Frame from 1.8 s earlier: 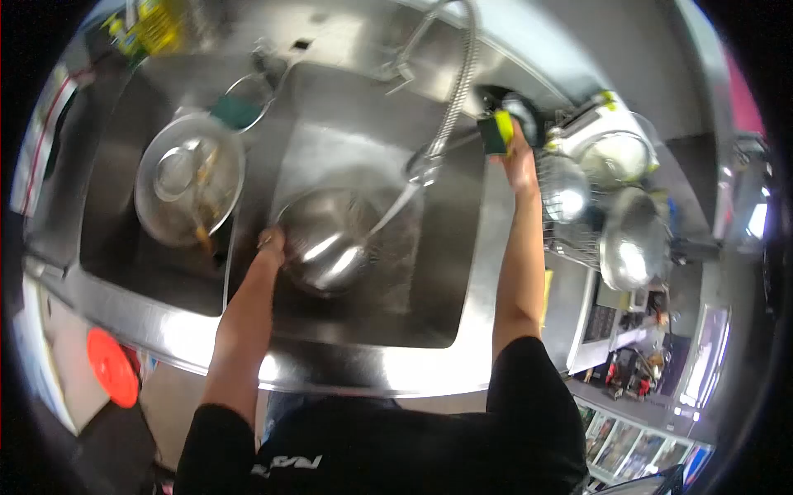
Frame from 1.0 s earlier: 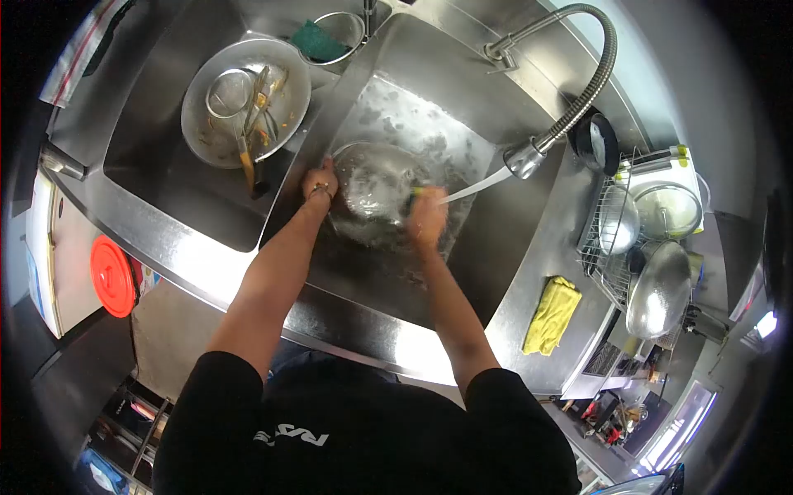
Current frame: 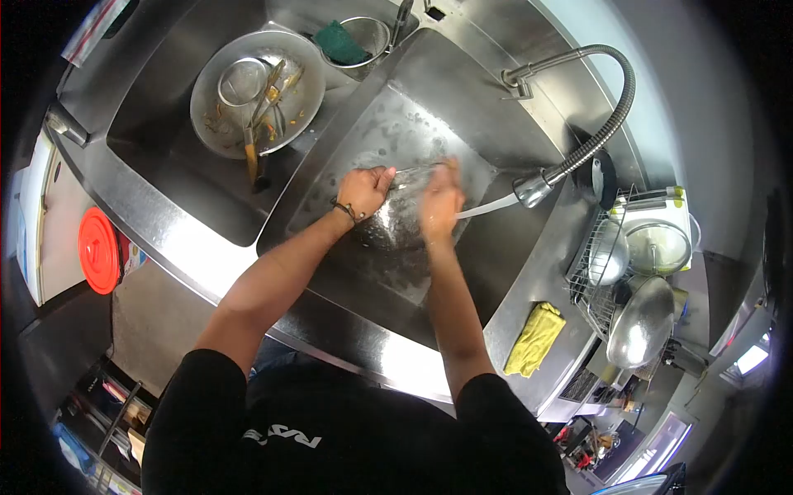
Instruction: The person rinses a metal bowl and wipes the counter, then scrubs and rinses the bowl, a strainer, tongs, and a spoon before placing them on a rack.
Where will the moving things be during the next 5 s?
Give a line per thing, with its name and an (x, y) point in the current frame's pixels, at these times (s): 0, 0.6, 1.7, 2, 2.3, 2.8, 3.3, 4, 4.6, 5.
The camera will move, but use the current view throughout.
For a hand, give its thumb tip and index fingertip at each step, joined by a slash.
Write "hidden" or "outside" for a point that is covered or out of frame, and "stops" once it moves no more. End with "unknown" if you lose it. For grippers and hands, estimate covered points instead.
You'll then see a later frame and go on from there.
large steel mixing bowl: (403, 207) (399, 198) (378, 224) (369, 224) (371, 228) (385, 219) (383, 211) (392, 205) (386, 203) (393, 204)
yellow and green sponge: (436, 214) (452, 186) (482, 227) (431, 211) (412, 206) (370, 240) (384, 204) (368, 246) (372, 243) (370, 198)
left hand: (394, 166)/(381, 178) (380, 155)/(374, 164) (383, 184)/(376, 182) (360, 177)/(365, 160) (357, 181)/(374, 167) (358, 181)/(375, 162) (346, 175)/(355, 157) (350, 172)/(357, 153) (342, 173)/(350, 154) (349, 174)/(351, 162)
right hand: (420, 169)/(433, 150) (436, 187)/(449, 175) (496, 208)/(479, 208) (417, 200)/(424, 203) (401, 201)/(412, 199) (383, 236)/(382, 214) (382, 211)/(378, 195) (369, 245)/(365, 238) (372, 242)/(372, 228) (351, 221)/(340, 203)

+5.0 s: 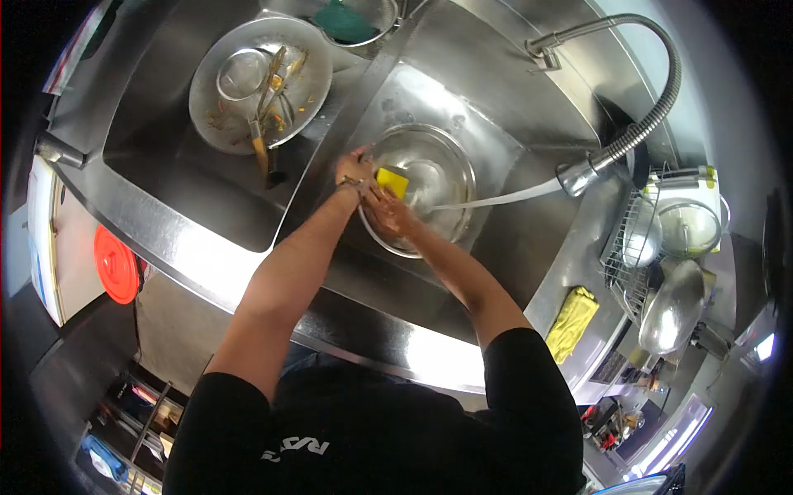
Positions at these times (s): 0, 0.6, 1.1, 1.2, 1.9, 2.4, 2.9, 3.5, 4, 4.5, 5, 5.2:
large steel mixing bowl: (418, 189) (417, 187) (431, 188) (446, 195) (477, 191) (496, 231) (466, 204) (454, 245) (422, 167) (476, 220) (470, 227) (443, 216)
yellow and green sponge: (392, 182) (424, 202) (469, 234) (525, 215) (630, 156) stops
left hand: (367, 160)/(369, 147) (366, 156)/(368, 136) (380, 174)/(377, 166) (413, 168)/(421, 157) (473, 245)/(499, 249) (496, 308)/(515, 315) (408, 167)/(407, 164) (403, 252)/(403, 245) (365, 212)/(338, 163) (439, 195)/(431, 206) (427, 214)/(426, 221) (398, 225)/(397, 211)
right hand: (373, 208)/(360, 190) (416, 191)/(414, 188) (481, 250)/(503, 236) (547, 243)/(574, 232) (499, 241)/(492, 227) (504, 230)/(493, 211) (535, 216)/(535, 212) (479, 144)/(476, 147) (466, 224)/(470, 199) (494, 250)/(510, 251) (466, 272)/(479, 262) (455, 253)/(445, 238)

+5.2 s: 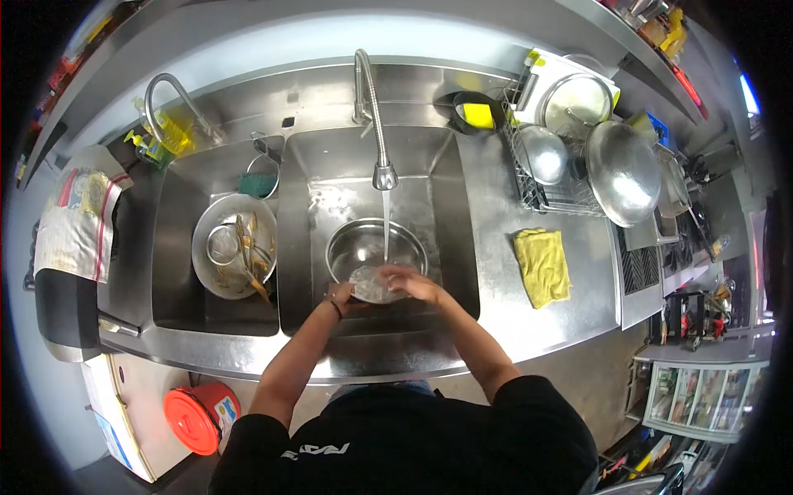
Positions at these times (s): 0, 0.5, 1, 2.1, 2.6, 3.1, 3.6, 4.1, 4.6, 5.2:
large steel mixing bowl: (377, 259) (344, 244) (339, 252) (486, 256) (638, 139) (635, 133) (638, 142) stops
yellow cloth: (541, 266) (541, 266) (541, 266) (541, 266) (541, 266) (541, 266) (541, 266) (567, 274) (533, 236) (477, 266)
left hand: (357, 283)/(356, 276) (326, 290)/(310, 272) (286, 291)/(286, 274) (332, 330)/(334, 320) (356, 331)/(358, 322) (398, 315)/(403, 306) (395, 319)/(400, 311) (402, 326)/(405, 320) (392, 342)/(395, 334) (399, 317)/(402, 309)
right hand: (388, 274)/(382, 270) (390, 216)/(393, 209) (394, 224)/(373, 229) (572, 295)/(554, 279) (677, 188)/(667, 174) (668, 170)/(669, 173) (672, 181)/(673, 184) (563, 280)/(570, 264) (527, 231)/(539, 215) (515, 252)/(500, 246)

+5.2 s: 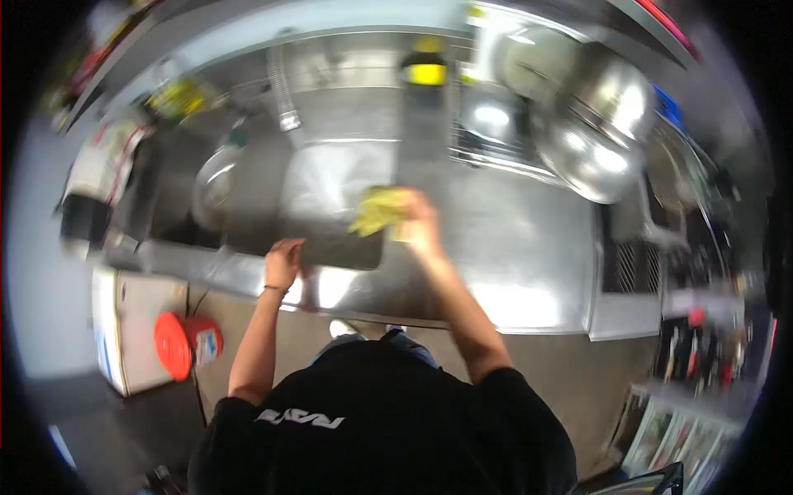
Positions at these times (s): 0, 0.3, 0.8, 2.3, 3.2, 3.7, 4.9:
yellow cloth: (380, 210) (526, 244) (372, 276) (386, 267) (384, 274) (387, 276) (416, 267)
mesh strainer with wooden handle: (218, 188) (218, 188) (218, 188) (222, 178) (206, 131) (322, 170) (296, 183)
metal tongs: (235, 189) (235, 189) (235, 189) (241, 180) (213, 161) (321, 203) (290, 220)
left hand: (296, 245)/(301, 238) (242, 285)/(244, 280) (203, 237)/(205, 235) (241, 201)/(233, 203) (197, 196)/(193, 193) (294, 213)/(291, 208) (268, 220)/(270, 232)
right hand: (412, 196)/(399, 189) (516, 263)/(523, 252) (361, 290)/(366, 282) (369, 275)/(378, 278) (368, 278)/(375, 277) (370, 280)/(376, 276) (306, 172)/(318, 164)

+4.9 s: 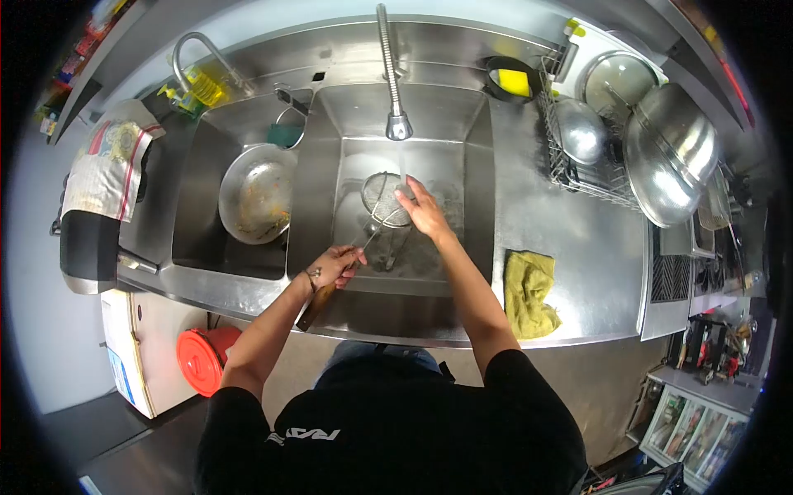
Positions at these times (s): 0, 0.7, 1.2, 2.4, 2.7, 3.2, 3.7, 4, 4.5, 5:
mesh strainer with wooden handle: (389, 199) (386, 182) (399, 193) (396, 194) (383, 197) (379, 194) (400, 185) (409, 183) (396, 175) (400, 185)
left hand: (360, 246)/(362, 260) (353, 241)/(350, 242) (338, 249)/(335, 238) (338, 261)/(332, 250) (328, 260)/(322, 248) (330, 260)/(323, 249) (352, 255)/(344, 243) (360, 254)/(358, 246) (361, 255)/(365, 246) (356, 241)/(348, 243)
right hand: (401, 187)/(407, 175) (399, 172)/(405, 168) (418, 178)/(414, 172) (420, 168)/(399, 170) (415, 169)/(403, 167) (406, 161)/(399, 160) (425, 166)/(402, 165) (426, 174)/(415, 172) (410, 177)/(402, 156) (424, 178)/(429, 180)

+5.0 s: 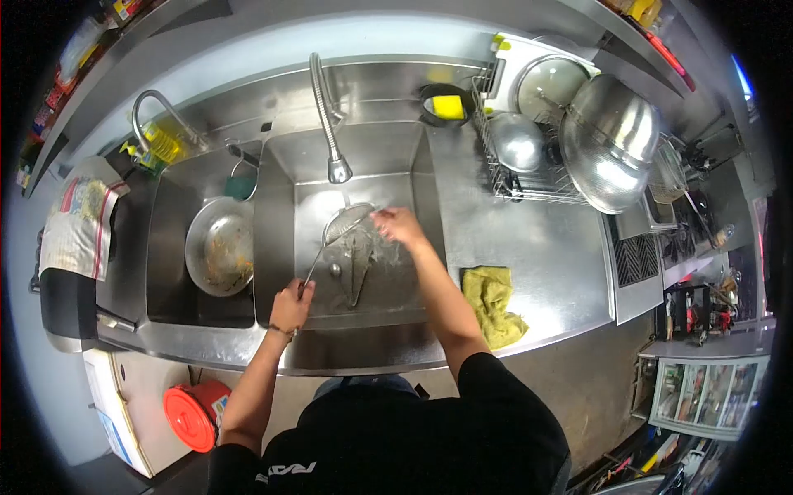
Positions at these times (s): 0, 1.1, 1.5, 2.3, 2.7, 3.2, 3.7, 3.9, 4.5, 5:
yellow and green sponge: (447, 106) (437, 108) (346, 232) (295, 258) (356, 239) (332, 259) (318, 259) (332, 251) (302, 255) (310, 252)
mesh strainer with wooden handle: (348, 224) (305, 237) (319, 250) (297, 268) (303, 257) (304, 235) (320, 215) (343, 203) (294, 178) (313, 185)
left hand: (315, 283)/(308, 285) (290, 304)/(280, 310) (296, 298)/(284, 304) (269, 306)/(259, 306) (272, 309)/(262, 313) (290, 294)/(281, 302) (298, 282)/(294, 278) (311, 302)/(301, 307) (294, 291)/(282, 291) (297, 283)/(292, 287)
right hand: (371, 214)/(377, 215) (439, 92)/(448, 82) (333, 244)/(335, 225) (289, 245)/(286, 237) (344, 215)/(336, 219) (343, 227)/(328, 227) (304, 244)/(302, 247) (324, 231)/(319, 230) (282, 251)/(278, 255) (292, 239)/(291, 252)

